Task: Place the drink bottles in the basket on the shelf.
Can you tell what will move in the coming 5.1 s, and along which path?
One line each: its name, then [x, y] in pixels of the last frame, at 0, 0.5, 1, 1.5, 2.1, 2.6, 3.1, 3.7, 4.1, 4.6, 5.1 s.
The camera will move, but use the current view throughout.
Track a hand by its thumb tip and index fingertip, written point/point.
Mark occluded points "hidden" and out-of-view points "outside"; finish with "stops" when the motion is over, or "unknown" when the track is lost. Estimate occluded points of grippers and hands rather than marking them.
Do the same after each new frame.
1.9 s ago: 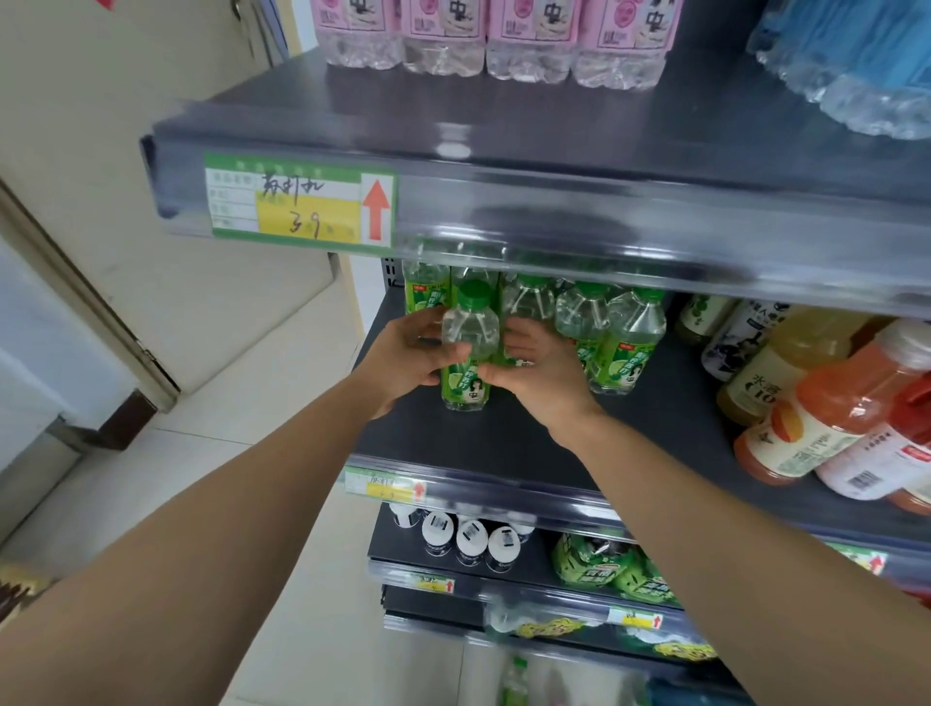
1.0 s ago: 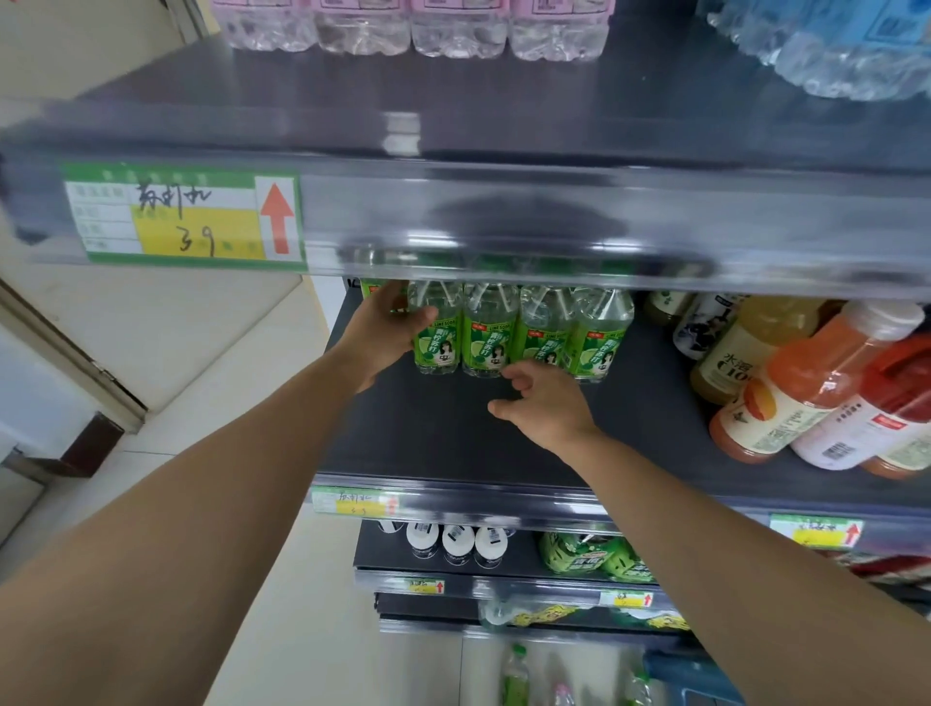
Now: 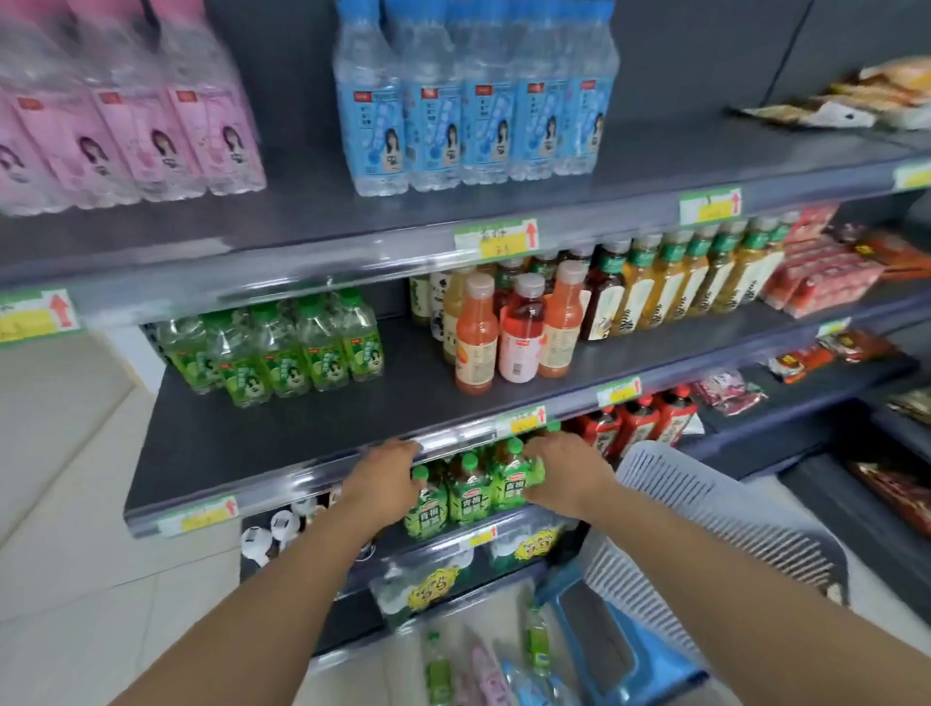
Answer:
green-label drink bottle: hidden hidden outside outside outside outside outside [529, 507] [349, 466] [207, 415] [182, 383]
green-label drink bottle: hidden hidden outside outside outside outside outside [588, 506] [421, 464] [284, 419] [247, 401]
left hand: [424, 476]/[421, 446] [631, 574]/[633, 556] outside outside outside outside outside/[841, 662] [523, 503]/[516, 453] [353, 454]/[334, 414] [221, 418]/[200, 388] [194, 383]/[184, 355]
right hand: [520, 489]/[521, 448] [759, 668]/[777, 632] outside outside outside outside outside [569, 498]/[584, 449] [407, 470]/[417, 417] [274, 426]/[292, 368] [237, 415]/[266, 353]

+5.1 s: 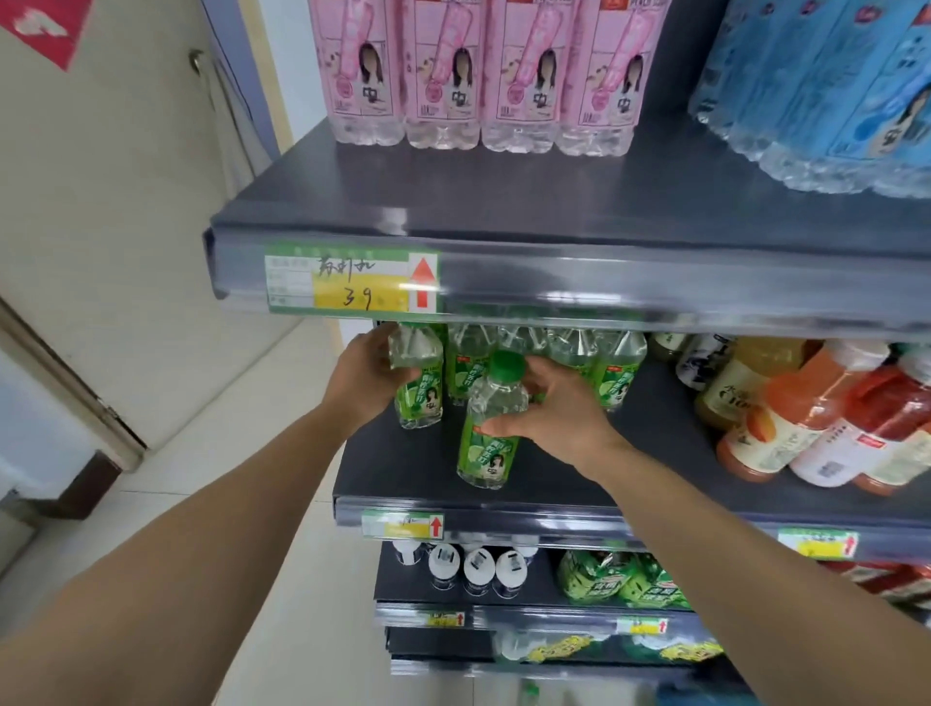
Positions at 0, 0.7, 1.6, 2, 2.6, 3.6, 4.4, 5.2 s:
green-label drink bottle: [417, 376] [423, 360] [418, 311] stops
green-label drink bottle: [492, 422] [481, 417] [421, 384] stops
left hand: [418, 374]/[412, 337] [417, 360]/[409, 326] [423, 428]/[414, 391] [421, 424]/[413, 390] [463, 507]/[442, 471] outside outside outside
right hand: [475, 436]/[506, 360] [467, 431]/[489, 353] [405, 395]/[436, 333] [419, 406]/[441, 386] [577, 522]/[576, 473] outside outside outside

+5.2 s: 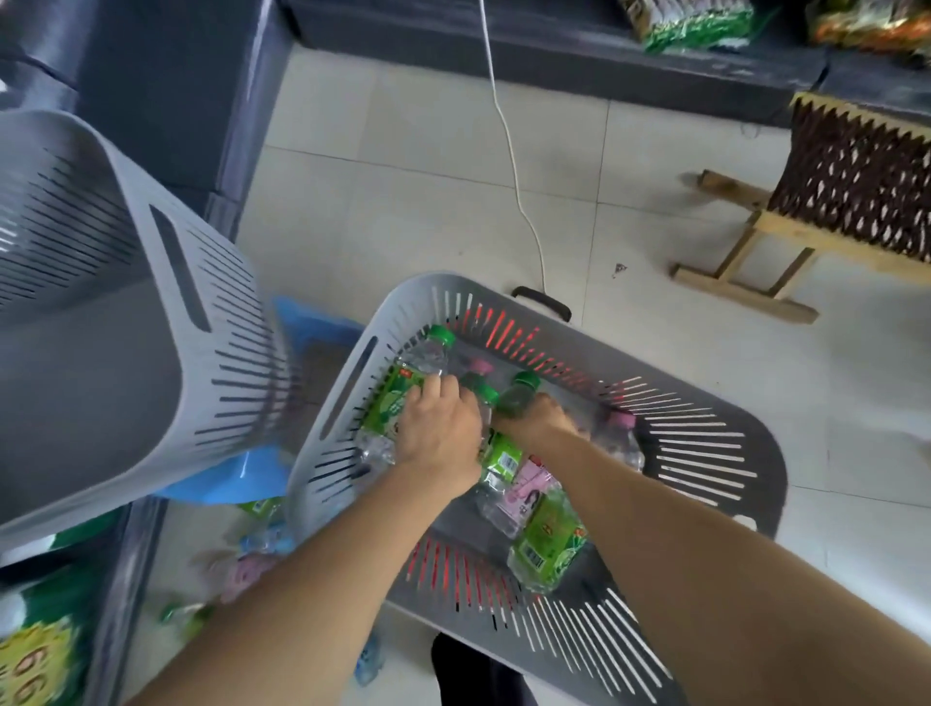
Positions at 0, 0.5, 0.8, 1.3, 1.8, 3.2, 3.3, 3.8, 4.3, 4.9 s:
green-label drink bottle: [471, 415] [409, 489] [188, 609] hidden hidden hidden hidden hidden hidden hidden
green-label drink bottle: [505, 444] [484, 441] [346, 505] hidden hidden hidden hidden hidden hidden hidden
left hand: [476, 446]/[462, 391] [452, 493]/[405, 390] [236, 553]/[161, 423] unknown
right hand: [487, 408]/[503, 417] [458, 448]/[493, 386] [323, 491]/[354, 417] unknown

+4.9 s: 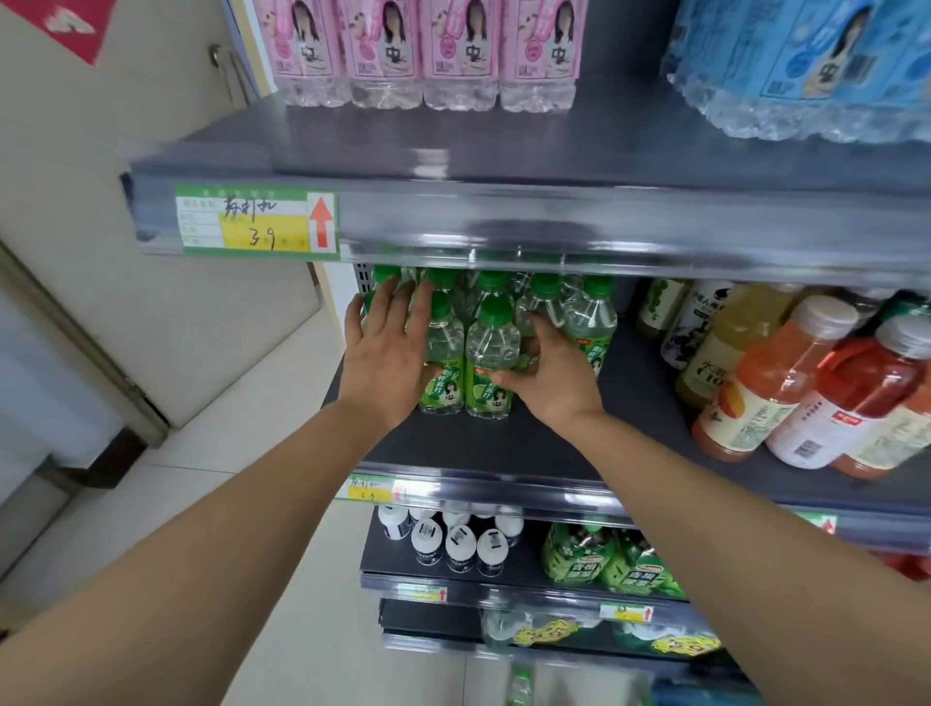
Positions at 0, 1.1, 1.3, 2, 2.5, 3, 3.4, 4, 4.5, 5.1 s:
green-label drink bottle: hidden hidden hidden outside outside outside outside outside outside [753, 561]
pink-label drink bottle: hidden hidden hidden outside outside outside outside outside outside [614, 513]
left hand: [433, 370]/[417, 285] [857, 682]/[873, 604] outside outside outside outside outside outside outside [682, 559]/[645, 456]
right hand: [490, 374]/[521, 310] outside outside unknown

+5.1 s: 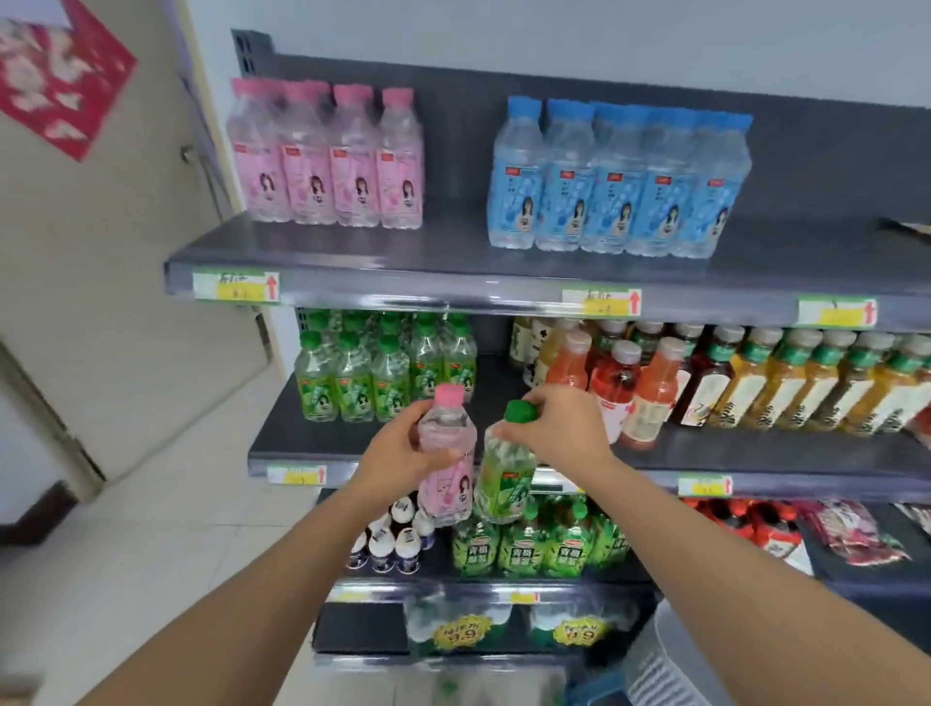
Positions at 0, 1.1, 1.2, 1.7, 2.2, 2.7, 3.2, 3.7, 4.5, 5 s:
green-label drink bottle: [506, 466] [419, 381] stops
pink-label drink bottle: [445, 457] [372, 422] [371, 421] [376, 414] [373, 375] [396, 180] [391, 192] [395, 189] [389, 164] [389, 164]
left hand: [459, 459]/[448, 412] [375, 420]/[369, 374] [373, 420]/[366, 375] [379, 412]/[367, 366] [376, 378]/[354, 334] [400, 149]/[374, 96] [391, 160]/[356, 135] [390, 161]/[365, 139] [429, 193]/[415, 145] [606, 374]/[611, 332]
right hand: [490, 426]/[524, 426] [397, 355]/[426, 350] [397, 356]/[425, 354] [396, 349]/[407, 354] [366, 321]/[368, 317] [399, 101]/[407, 97] [393, 140]/[401, 133] [398, 142]/[405, 130] [490, 231]/[499, 194] [699, 413]/[710, 371]

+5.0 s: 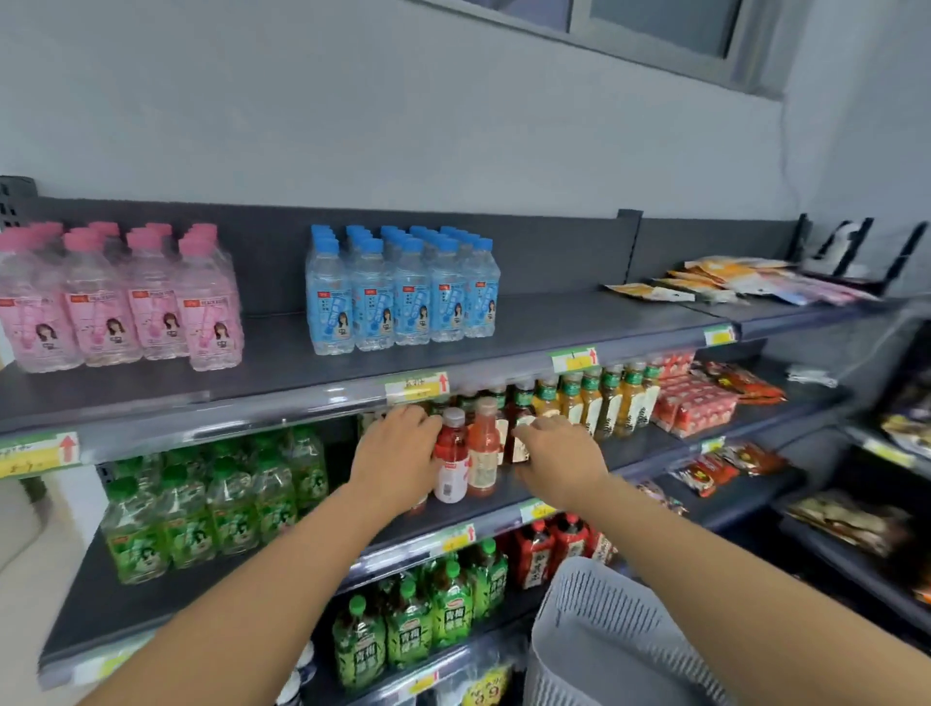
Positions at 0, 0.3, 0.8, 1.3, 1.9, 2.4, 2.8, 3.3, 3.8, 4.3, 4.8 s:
green-label drink bottle: hidden outside outside outside outside outside outside outside [447, 603] [360, 549] [340, 500]
pink-label drink bottle: hidden hidden outside outside outside outside outside outside [504, 613] [410, 535] [383, 501]
left hand: [442, 451]/[440, 416] [546, 519]/[544, 485] outside/[770, 699] outside outside outside outside outside/[639, 702] [459, 587]/[446, 553] [372, 543]/[346, 483] [350, 500]/[336, 438]
right hand: [514, 463]/[516, 428] [642, 552]/[644, 524] outside outside outside outside outside outside [499, 609]/[505, 560] [401, 529]/[412, 489] [376, 495]/[386, 465]

